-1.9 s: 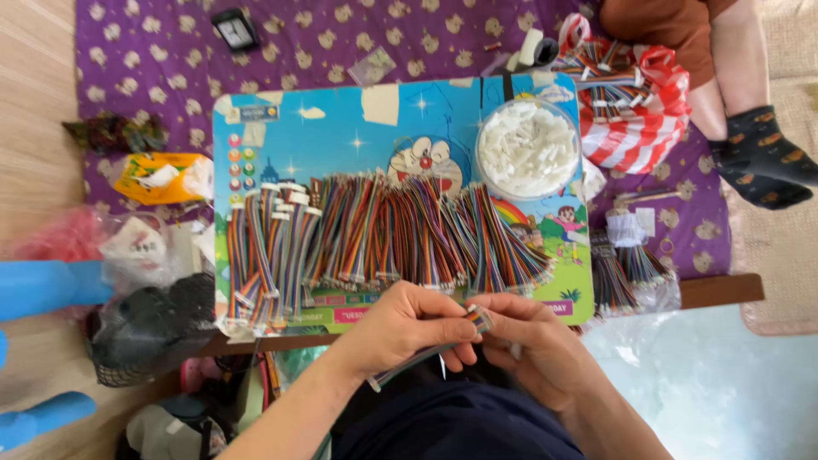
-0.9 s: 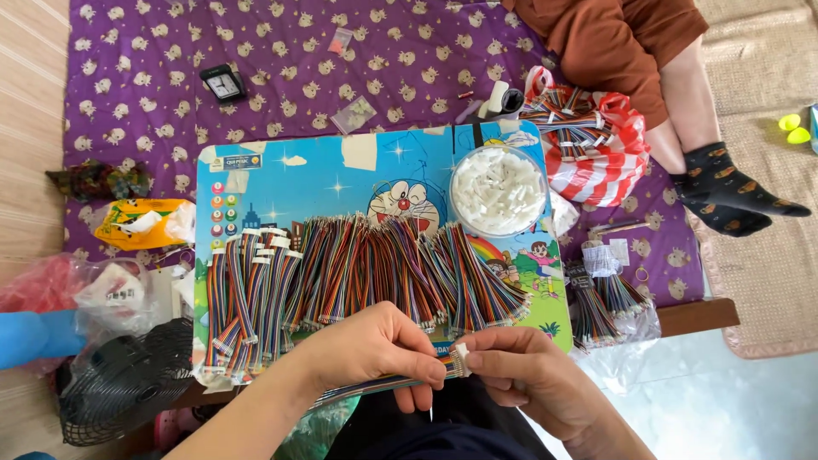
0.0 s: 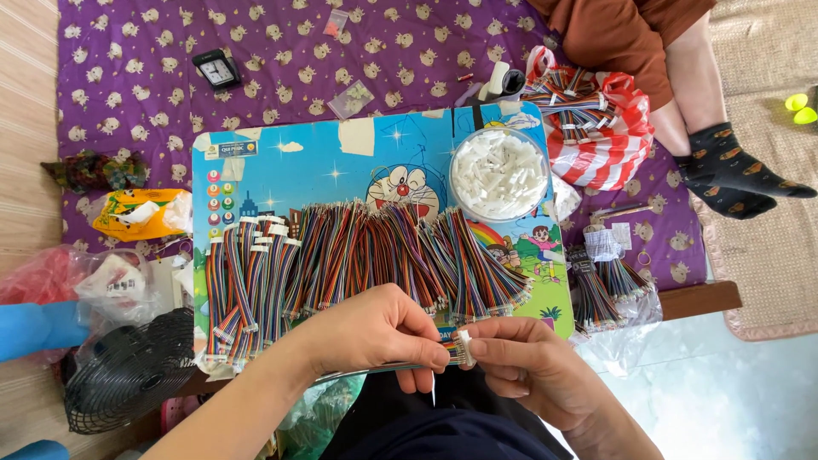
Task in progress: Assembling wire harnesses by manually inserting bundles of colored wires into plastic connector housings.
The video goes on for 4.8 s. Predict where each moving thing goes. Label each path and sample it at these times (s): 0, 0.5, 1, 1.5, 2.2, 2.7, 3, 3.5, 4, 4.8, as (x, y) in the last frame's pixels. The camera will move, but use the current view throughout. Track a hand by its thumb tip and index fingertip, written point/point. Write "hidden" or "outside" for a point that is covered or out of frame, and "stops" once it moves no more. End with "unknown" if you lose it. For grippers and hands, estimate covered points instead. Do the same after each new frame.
rainbow ribbon wire bundle: (386, 368) (384, 370) (399, 370) (445, 362) (448, 355) (436, 347) (435, 350) (434, 352) (436, 337) (394, 350)
white plastic connector housing: (464, 341) (466, 352) (465, 357) (467, 357) (466, 349) (459, 344) (455, 351) (454, 352) (479, 334) (460, 337)
left hand: (450, 362)/(441, 377) (450, 370)/(440, 381) (450, 376)/(436, 388) (451, 373)/(436, 386) (454, 364)/(437, 380) (444, 353)/(437, 375) (443, 362)/(438, 385) (441, 356)/(421, 383) (465, 346)/(455, 347) (445, 345)/(425, 356)
right hand: (473, 351)/(463, 340) (471, 359)/(461, 352) (469, 365)/(459, 359) (470, 363)/(463, 359) (471, 354)/(463, 348) (458, 349)/(456, 343) (452, 358)/(449, 351) (452, 358)/(447, 354) (481, 339)/(478, 335) (464, 339)/(456, 331)

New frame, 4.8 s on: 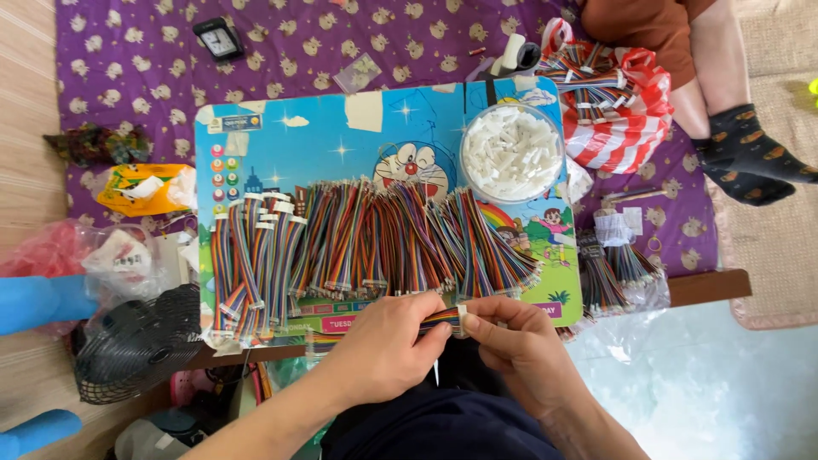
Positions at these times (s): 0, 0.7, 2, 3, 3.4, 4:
rainbow ribbon wire bundle: hidden hidden (471, 249) (421, 272) (436, 336) (440, 343)
left hand: (448, 326)/(428, 337) (443, 327)/(425, 341) (421, 295)/(439, 281) (422, 250)/(438, 249) (469, 303)/(478, 309) (475, 318)/(487, 317)
right hand: (467, 320)/(459, 313) (458, 318)/(453, 313) (492, 322)/(492, 329) (453, 347)/(441, 361) (500, 286)/(471, 283) (495, 284)/(471, 298)

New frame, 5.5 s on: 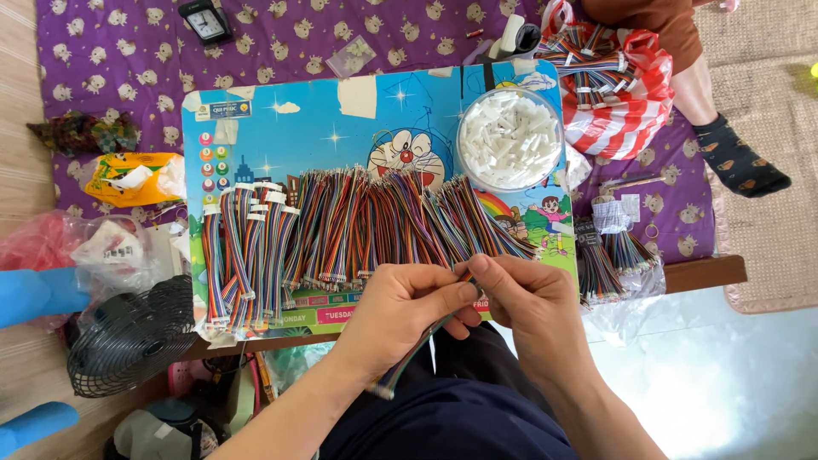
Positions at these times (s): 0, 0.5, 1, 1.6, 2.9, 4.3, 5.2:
rainbow ribbon wire bundle: (422, 335) (408, 329) (426, 349) (429, 343) (397, 353) (446, 334) (436, 331)
white plastic connector housing: hidden (484, 297) (479, 300) (466, 302) (474, 328) (463, 328) (456, 329)
left hand: (475, 291)/(475, 309) (456, 298)/(464, 303) (473, 335)/(475, 343) (466, 327)/(473, 333) (457, 353)/(451, 364) (453, 340)/(440, 358) (450, 335)/(432, 364)
right hand: (477, 260)/(457, 273) (483, 299)/(473, 265) (484, 291)/(475, 260) (473, 296)/(442, 282) (483, 336)/(472, 323) (463, 332)/(459, 326) (453, 334)/(445, 323)

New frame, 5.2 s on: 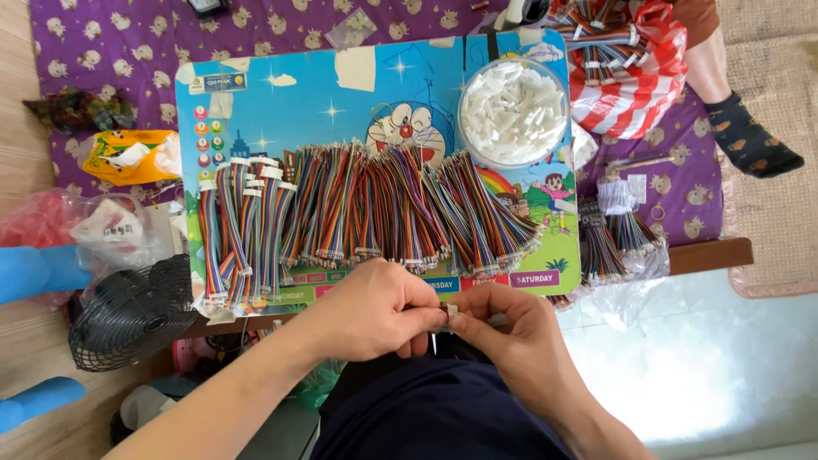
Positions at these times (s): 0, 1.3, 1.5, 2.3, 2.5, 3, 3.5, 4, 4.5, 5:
rainbow ribbon wire bundle: (432, 316) (372, 288) (373, 290) (372, 303) (344, 301) (229, 236) hidden hidden hidden hidden
white plastic connector housing: (452, 314) (462, 290) (462, 289) (450, 295) (419, 283) (224, 172) hidden hidden hidden hidden
rainbow ribbon wire bundle: hidden hidden hidden hidden hidden hidden (447, 219) (432, 242) (440, 300) (445, 322)
left hand: (446, 320)/(427, 349) (445, 320)/(430, 302) (440, 296)/(436, 287) (435, 304)/(429, 310) (410, 299)/(404, 301) (233, 188)/(219, 180) (463, 279)/(478, 280) (458, 257)/(469, 259) (474, 263)/(480, 278) (487, 284)/(494, 294)
right hand: (449, 319)/(441, 308) (467, 291)/(464, 286) (466, 291)/(462, 284) (454, 296)/(450, 294) (448, 297)/(442, 291) (479, 269)/(499, 268) (464, 294)/(459, 302) (461, 311)/(464, 330) (509, 252)/(478, 247) (479, 244)/(465, 264)

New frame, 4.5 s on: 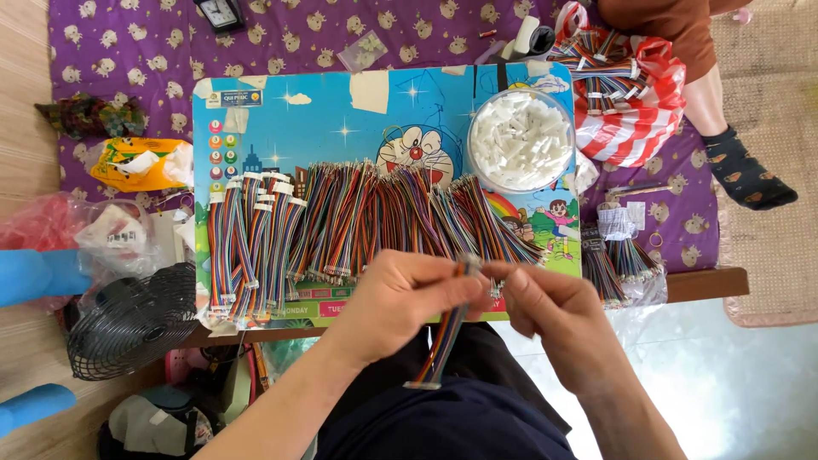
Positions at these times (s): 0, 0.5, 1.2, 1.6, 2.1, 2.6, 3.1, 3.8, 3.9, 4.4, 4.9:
rainbow ribbon wire bundle: (447, 323) (451, 345) (438, 342) (426, 315) (430, 356) (400, 356) (401, 352) (389, 351) (389, 350) (442, 338) (434, 321)
white plastic connector housing: hidden hidden hidden (494, 292) (479, 329) (482, 327) (475, 332) (474, 333) (470, 333) (468, 333) (465, 316)
left hand: (482, 289)/(486, 303) (493, 309)/(499, 319) (493, 302)/(495, 316) (459, 302)/(466, 309) (470, 359)/(472, 370) (461, 351)/(459, 363) (461, 350)/(451, 365) (456, 352)/(447, 365) (454, 352)/(441, 365) (456, 348)/(442, 361) (453, 329)/(444, 350)
right hand: (515, 278)/(483, 271) (486, 270)/(471, 288) (494, 275)/(476, 277) (495, 311)/(479, 260) (481, 336)/(468, 332) (490, 334)/(477, 324) (483, 339)/(473, 325) (481, 339)/(471, 329) (477, 338)/(465, 327) (474, 339)/(469, 330) (468, 321)/(464, 316)

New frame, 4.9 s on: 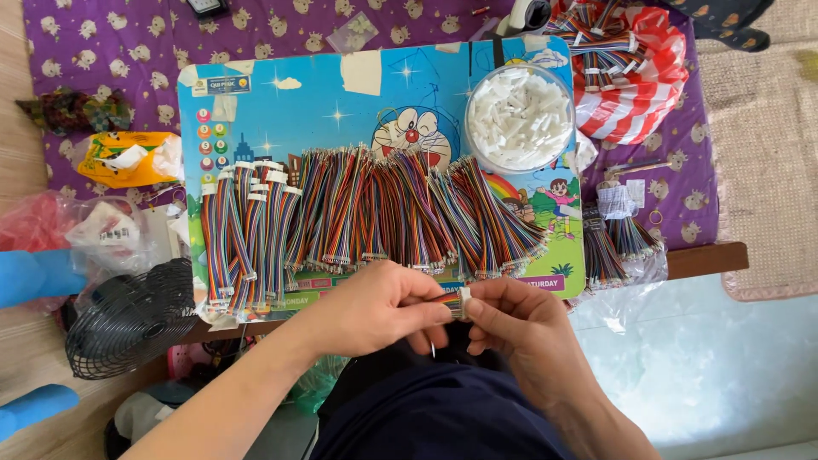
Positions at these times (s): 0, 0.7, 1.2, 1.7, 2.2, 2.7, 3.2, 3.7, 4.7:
rainbow ribbon wire bundle: (435, 307) (435, 322) (439, 323) (412, 317) (398, 311) (249, 243) hidden hidden hidden
white plastic connector housing: (465, 300) (457, 318) (455, 321) (461, 314) (433, 305) (243, 174) hidden hidden hidden
handful of white connector housings: hidden hidden hidden hidden hidden hidden (521, 102) (532, 85) (494, 282)
left hand: (454, 314)/(445, 335) (447, 320)/(440, 347) (447, 322)/(436, 351) (448, 324)/(427, 336) (427, 314)/(413, 333) (270, 193)/(256, 182) (463, 276)/(469, 267) (507, 248)/(508, 249) (441, 238)/(437, 227)
right hand: (469, 306)/(464, 300) (455, 325)/(452, 323) (453, 325)/(453, 325) (462, 318)/(455, 312) (438, 309)/(429, 304) (501, 136)/(530, 107) (504, 102)/(516, 118) (553, 27)/(531, 63) (458, 246)/(467, 276)

